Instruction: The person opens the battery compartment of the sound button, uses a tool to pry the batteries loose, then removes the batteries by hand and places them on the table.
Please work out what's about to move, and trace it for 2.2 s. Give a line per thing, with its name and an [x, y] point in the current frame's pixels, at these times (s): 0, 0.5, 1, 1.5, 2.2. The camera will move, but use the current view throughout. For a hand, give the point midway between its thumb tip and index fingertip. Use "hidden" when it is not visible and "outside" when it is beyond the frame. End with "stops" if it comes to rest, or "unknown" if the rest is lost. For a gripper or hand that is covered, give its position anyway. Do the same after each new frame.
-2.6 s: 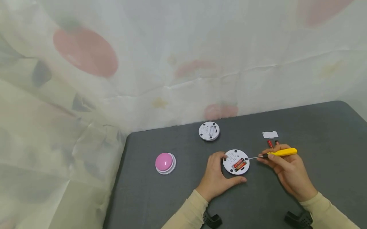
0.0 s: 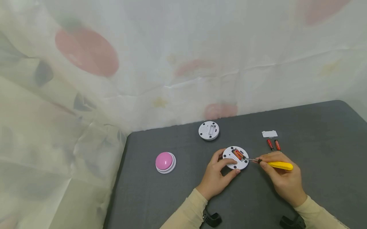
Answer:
yellow-handled screwdriver: [272, 164] [283, 150] [302, 135] [305, 141] [295, 133]
red battery: [240, 153] [241, 155] [240, 157] [241, 159] [241, 161]
right hand: [258, 163] [273, 145] [300, 138] [303, 144] [281, 141]

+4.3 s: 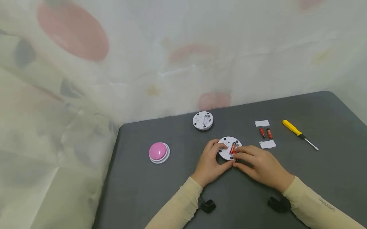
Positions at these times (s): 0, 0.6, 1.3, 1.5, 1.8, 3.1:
red battery: [236, 149] [267, 161] hidden hidden hidden hidden
right hand: [231, 162] [261, 169] [238, 155] [229, 152] [228, 152] [233, 148]

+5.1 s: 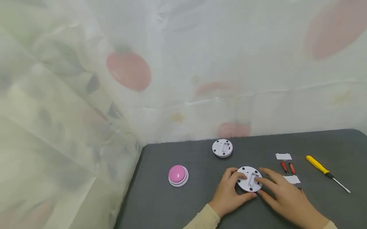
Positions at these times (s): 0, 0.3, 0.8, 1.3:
round white sound button: [249, 179] [248, 177] [244, 165] [244, 157]
left hand: [248, 188] [248, 185] [244, 178] [241, 177]
right hand: [255, 188] [249, 188] [244, 176] [243, 165]

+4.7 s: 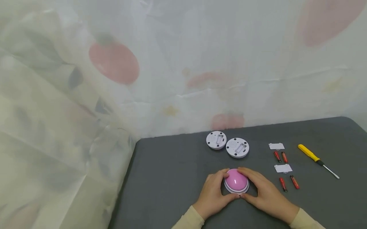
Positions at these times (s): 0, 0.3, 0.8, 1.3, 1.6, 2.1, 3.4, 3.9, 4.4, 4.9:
white battery cover: hidden hidden hidden [230, 180] [230, 181] [230, 186] [240, 188] hidden hidden hidden
left hand: [231, 187] [231, 184] [227, 179] [226, 176] [225, 175] [223, 178] [232, 185] [233, 186] [235, 191] [235, 193]
right hand: [236, 184] [237, 183] [240, 183] [240, 177] [239, 177] [240, 181] [241, 185] [237, 191] [234, 195] [236, 196]

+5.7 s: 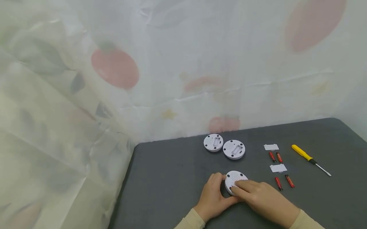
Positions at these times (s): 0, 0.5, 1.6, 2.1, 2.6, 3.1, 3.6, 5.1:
yellow-handled screwdriver: [310, 159] [310, 159] [310, 159] [310, 159] [310, 159] [302, 150] [300, 152] [255, 163]
left hand: [233, 191] [229, 185] stops
right hand: [232, 195] [236, 186] [253, 174] [253, 174] [276, 155] [298, 155] [297, 157] [254, 162]

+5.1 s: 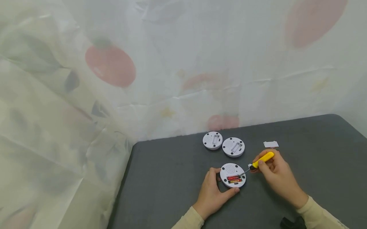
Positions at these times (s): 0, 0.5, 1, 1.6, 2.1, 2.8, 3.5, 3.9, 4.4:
red battery: [233, 177] [234, 178] [233, 179] [232, 176] [233, 177] [231, 170] stops
red and yellow battery: [235, 181] [235, 181] [235, 182] [234, 180] [234, 180] [235, 169] stops
right hand: [255, 160] [252, 162] [254, 162] [258, 158] [262, 155] [261, 156] [252, 164] [249, 169] [250, 168]

